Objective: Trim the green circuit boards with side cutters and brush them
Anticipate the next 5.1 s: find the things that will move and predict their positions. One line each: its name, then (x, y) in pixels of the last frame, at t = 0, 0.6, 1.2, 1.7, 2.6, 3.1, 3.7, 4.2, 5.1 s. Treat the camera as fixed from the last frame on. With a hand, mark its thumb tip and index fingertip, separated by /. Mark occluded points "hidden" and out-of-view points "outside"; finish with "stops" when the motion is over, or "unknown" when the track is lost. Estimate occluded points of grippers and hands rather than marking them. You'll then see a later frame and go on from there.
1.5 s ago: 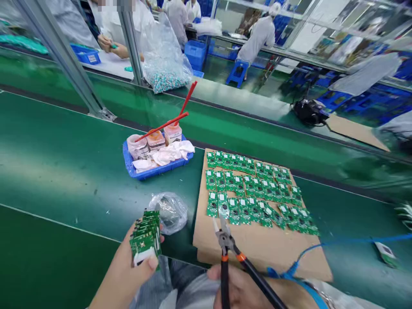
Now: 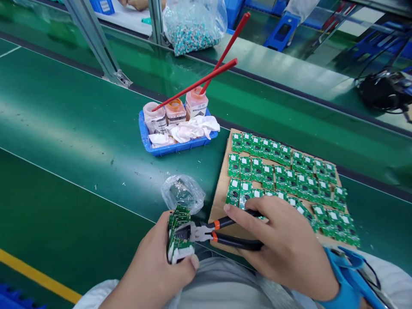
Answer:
side cutters with black and orange handles: (203, 233) (196, 224) (201, 205) (213, 223) (215, 228) (212, 225) (207, 220) (200, 207) (225, 225)
stack of green circuit boards: (180, 235) (177, 232) (173, 228) (180, 235) (187, 237) (188, 237) (188, 234) (181, 235) (186, 245)
left hand: (196, 251)/(190, 229) (190, 240)/(185, 226) (186, 231)/(183, 230) (197, 262)/(198, 215) (193, 265)/(193, 214) (201, 261)/(198, 227) (200, 254)/(197, 227) (197, 239)/(196, 234) (186, 282)/(197, 215)
right hand: (233, 228)/(225, 206) (222, 232)/(216, 203) (232, 232)/(221, 201) (251, 237)/(237, 202) (258, 228)/(245, 201) (258, 221)/(244, 204) (238, 230)/(233, 201) (233, 228)/(221, 204) (277, 225)/(256, 199)

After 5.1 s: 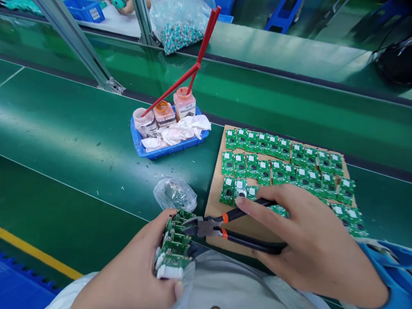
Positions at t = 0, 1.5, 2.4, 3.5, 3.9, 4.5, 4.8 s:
side cutters with black and orange handles: (209, 227) (199, 221) (201, 233) (199, 236) (199, 230) (197, 221) (197, 218)
stack of green circuit boards: (175, 245) (181, 241) (175, 252) (179, 253) (181, 248) (181, 242) (182, 238)
left hand: (174, 279)/(187, 216) (199, 251)/(198, 224) (180, 294)/(180, 211) (189, 284)/(184, 216) (190, 276)/(192, 215) (188, 270)/(194, 213) (187, 265)/(195, 215)
right hand: (261, 226)/(238, 200) (233, 229)/(223, 208) (262, 231)/(235, 207) (264, 229)/(236, 216) (258, 227)/(230, 210) (251, 219)/(228, 206) (239, 222)/(224, 204)

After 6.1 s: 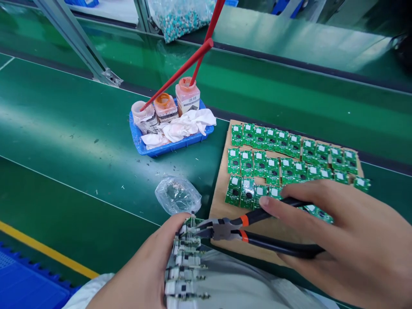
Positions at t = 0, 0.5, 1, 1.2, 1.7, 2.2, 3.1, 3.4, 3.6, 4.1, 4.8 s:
side cutters with black and orange handles: (224, 229) (219, 228) (213, 220) (209, 222) (209, 217) (203, 212) (213, 215) (212, 212) (211, 209) (209, 208) (203, 206)
stack of green circuit boards: (185, 264) (186, 261) (185, 253) (189, 254) (190, 249) (185, 241) (183, 255) (183, 253) (183, 252) (186, 249) (186, 244)
left hand: outside/(186, 209) (192, 302)/(186, 212) (193, 287)/(191, 208) (203, 289)/(201, 212) (202, 284)/(203, 216) (198, 274)/(200, 215) (198, 287)/(192, 210) (204, 286)/(193, 206) (199, 284)/(195, 209) (201, 283)/(198, 208) (208, 272)/(197, 210)
right hand: (284, 226)/(260, 202) (281, 224)/(259, 206) (270, 216)/(254, 207) (271, 216)/(251, 208) (261, 224)/(245, 203) (241, 221)/(234, 199) (262, 218)/(250, 198) (260, 216)/(250, 196) (262, 215)/(251, 195) (258, 212)/(246, 194) (256, 211)/(240, 197)

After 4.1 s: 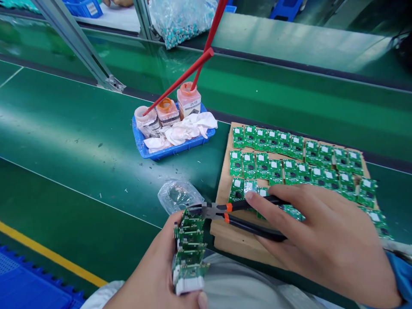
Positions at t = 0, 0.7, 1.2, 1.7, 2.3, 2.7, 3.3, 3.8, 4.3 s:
side cutters with black and orange handles: (212, 211) (207, 208) (205, 208) (199, 209) (191, 155) (180, 141) outside (401, 225) outside
stack of green circuit boards: (190, 252) (191, 248) (190, 245) (184, 240) (180, 240) (171, 238) (195, 234) (228, 266) (233, 221)
left hand: (206, 288)/(202, 211) (213, 277)/(200, 213) (212, 270)/(197, 215) (208, 260)/(199, 221) (187, 266)/(187, 218) (175, 253)/(173, 213) (208, 261)/(197, 203) (241, 306)/(236, 221) (245, 230)/(220, 195)
right hand: (262, 215)/(250, 197) (260, 213)/(244, 199) (255, 213)/(236, 197) (234, 217)/(228, 197) (226, 174)/(218, 140) (213, 156)/(206, 128) outside outside (237, 263)/(237, 241)

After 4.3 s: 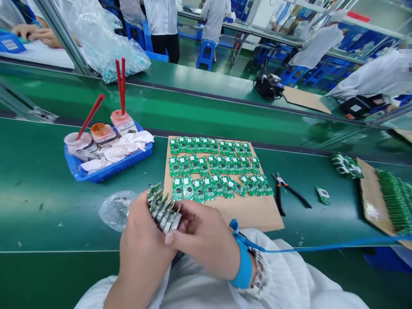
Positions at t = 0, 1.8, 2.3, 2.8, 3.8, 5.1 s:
stack of green circuit boards: (164, 210) hidden hidden (197, 219) (236, 218) (232, 215)
green circuit board: hidden hidden hidden hidden (279, 230) (293, 204)
right hand: (161, 239)/(166, 224) (245, 193)/(241, 180) (235, 187)/(235, 175) (241, 200)/(238, 193) (277, 232)/(254, 222) (251, 216)/(251, 227)

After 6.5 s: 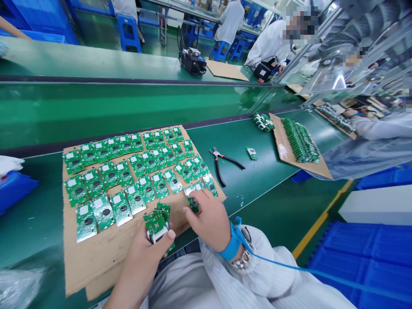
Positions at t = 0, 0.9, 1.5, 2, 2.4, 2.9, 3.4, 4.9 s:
side cutters with black and orange handles: (216, 154) (216, 154) (216, 154) (217, 155) (214, 156) (199, 176) (151, 238) outside
stack of green circuit boards: (158, 225) (159, 220) (149, 228) (154, 231) (155, 235) (90, 261) outside outside
green circuit board: hidden (175, 232) (180, 210) (181, 211) (181, 211) (181, 211) (181, 211) hidden
left hand: (172, 224)/(165, 220) (162, 220)/(164, 210) (153, 230)/(154, 228) (155, 234)/(157, 221) (155, 245)/(148, 222) (89, 270)/(108, 237) outside/(38, 286) outside
right hand: (189, 208)/(188, 201) (171, 228)/(166, 219) (188, 205)/(176, 183) (219, 176)/(228, 156) (223, 173)/(226, 157) unknown

